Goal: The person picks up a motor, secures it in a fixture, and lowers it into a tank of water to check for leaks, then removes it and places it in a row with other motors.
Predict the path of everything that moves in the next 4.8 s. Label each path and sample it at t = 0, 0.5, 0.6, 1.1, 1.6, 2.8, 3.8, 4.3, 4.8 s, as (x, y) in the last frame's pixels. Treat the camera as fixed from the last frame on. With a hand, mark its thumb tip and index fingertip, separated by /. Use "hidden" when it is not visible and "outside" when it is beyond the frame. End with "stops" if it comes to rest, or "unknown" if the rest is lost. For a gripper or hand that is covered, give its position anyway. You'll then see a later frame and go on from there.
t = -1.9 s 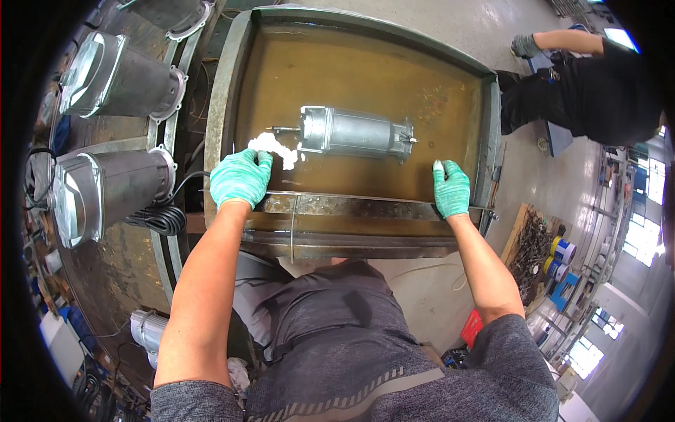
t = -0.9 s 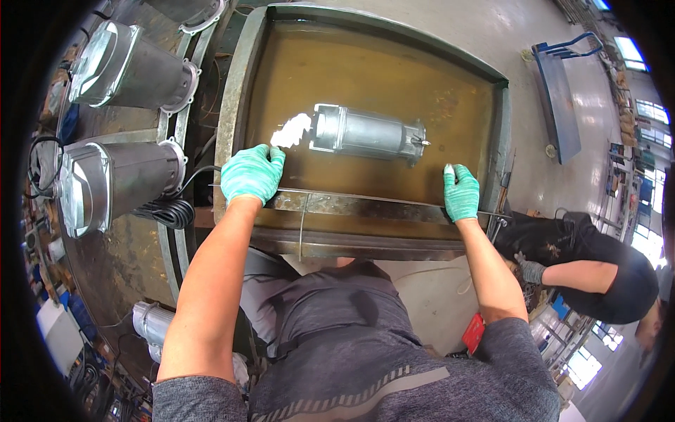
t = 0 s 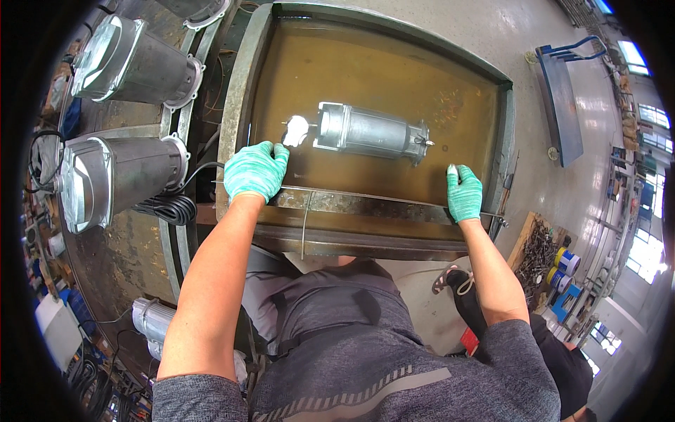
silver cylindrical motor: (370, 133) (370, 133) (370, 133) (370, 133) (370, 133) (370, 133) (366, 132) (372, 135) (424, 160)
left hand: (281, 145)/(269, 158) (280, 146)/(270, 158) (280, 145)/(269, 159) (281, 145)/(269, 158) (281, 145)/(269, 158) (281, 145)/(269, 158) (285, 146)/(280, 157) (283, 138)/(274, 143) (215, 129)/(212, 150)
right hand: (451, 167)/(453, 171) (451, 167)/(453, 172) (451, 167)/(454, 171) (451, 167)/(455, 172) (451, 167)/(454, 172) (453, 167)/(455, 171) (427, 140)/(432, 130) (432, 133)/(438, 124) (524, 163)/(524, 164)

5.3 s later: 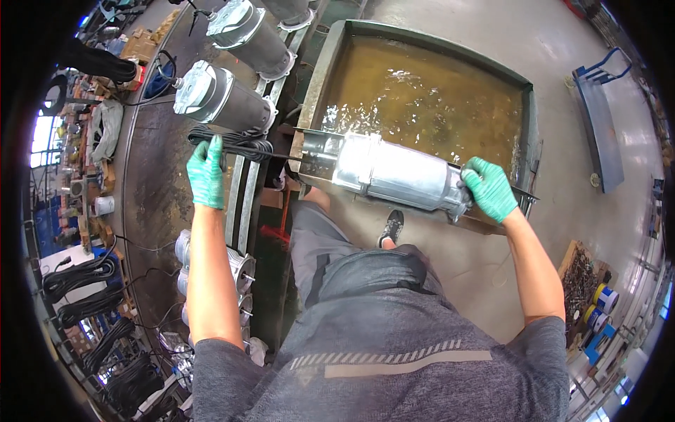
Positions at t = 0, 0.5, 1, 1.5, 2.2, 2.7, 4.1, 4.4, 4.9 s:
silver cylindrical motor: (401, 175) (393, 179) (400, 179) (397, 179) (387, 176) (397, 181) (398, 181) (395, 181) (390, 178)
left hand: (217, 136)/(218, 155) (261, 213)/(256, 196) (321, 164)/(322, 154) (328, 152)/(321, 148) (323, 177)/(324, 154) (325, 167)/(329, 158) (317, 152)/(316, 170) (318, 150)/(322, 163) (297, 131)/(304, 145)
right hand: (465, 172)/(466, 177) (451, 186)/(454, 176) (457, 192)/(460, 179) (457, 190)/(461, 180) (454, 190)/(455, 179) (461, 200)/(470, 191) (475, 199)/(474, 198) (465, 199)/(467, 194) (452, 200)/(472, 198)

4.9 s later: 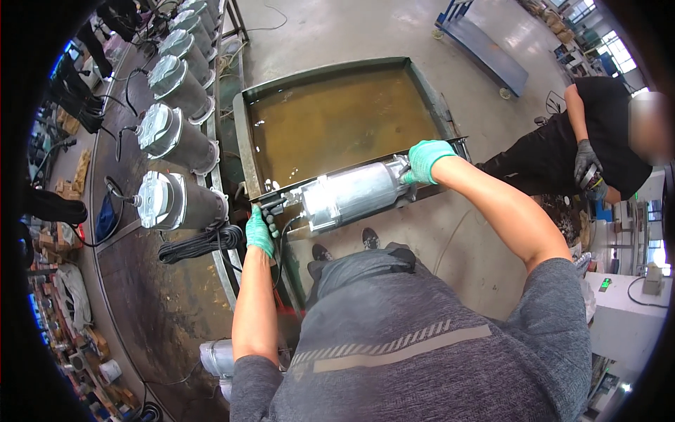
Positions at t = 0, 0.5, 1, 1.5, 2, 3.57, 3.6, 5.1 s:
silver cylindrical motor: (351, 194) (369, 191) (369, 192) (371, 191) (366, 191) (359, 193) (362, 191) (215, 309)
left hand: (254, 202)/(266, 211) (310, 212)/(293, 193) (306, 211)/(293, 190) (313, 209)/(297, 187) (313, 212)/(295, 191) (214, 243)/(219, 255) (215, 234)/(220, 247) unknown
right hand: (407, 178)/(420, 168) (410, 179)/(399, 173) (406, 170)/(405, 168) (417, 171)/(414, 166) (412, 170)/(401, 164) (416, 164)/(415, 163) (415, 165)/(415, 164) (250, 280)/(254, 285)

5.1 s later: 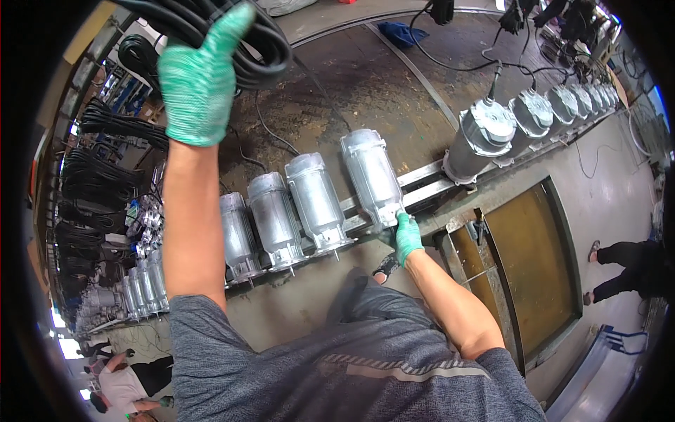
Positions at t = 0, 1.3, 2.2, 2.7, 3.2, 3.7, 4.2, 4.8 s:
silver cylindrical motor: (480, 139) (480, 139) (480, 139) (480, 161) (483, 269) (483, 288) (480, 304) (481, 301)
coiled black power cable: (216, 32) outside (277, 2) stops
coiled black power cable: (441, 11) (441, 11) (441, 11) (441, 11) (441, 11) (441, 11) (441, 11) outside
left hand: (242, 5)/(242, 1) (309, 39)/(283, 38) (460, 94)/(456, 91) (505, 116)/(490, 140) (531, 211)/(512, 239) (503, 236)/(493, 254) (448, 63)/(438, 66) (469, 15)/outside
right hand: (400, 211)/(392, 214) (490, 271)/(481, 274) (490, 347)/(484, 346) (473, 345)/(466, 342) (502, 309)/(496, 297) (508, 324)/(499, 327) (509, 331)/(498, 333) (509, 331)/(498, 334)

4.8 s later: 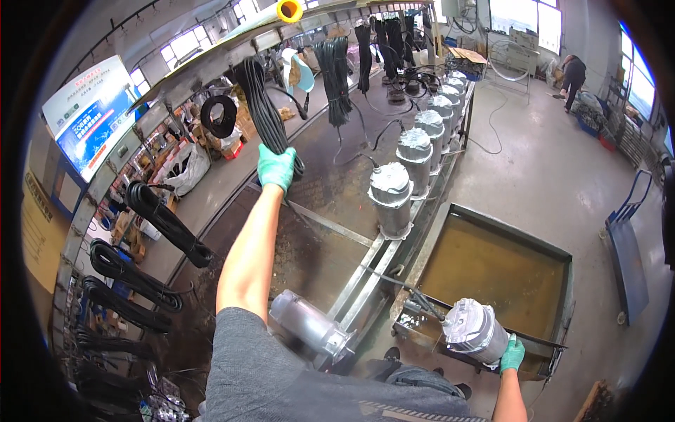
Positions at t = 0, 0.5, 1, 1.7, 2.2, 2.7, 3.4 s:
silver cylindrical motor: (477, 332) (479, 332) (474, 332) (472, 336) (464, 337) (459, 333) (458, 333)
coiled black power cable: (266, 116) (288, 192) (320, 254) stops
air hose with metal nozzle: (547, 377) (547, 377) (547, 377) (547, 377) (547, 377) (546, 376) (534, 355)
left hand: (293, 149)/(266, 144) (309, 216)/(302, 209) (430, 305)/(428, 270) (424, 316)/(416, 312) (430, 318)/(429, 303) (438, 325)/(442, 304) (439, 325)/(441, 303)
right hand: (514, 334)/(509, 343) (514, 333)/(508, 340) (513, 334)/(507, 341) (522, 338)/(522, 345) (516, 341)/(516, 346) (539, 376)/(550, 376) (526, 361)/(532, 348)

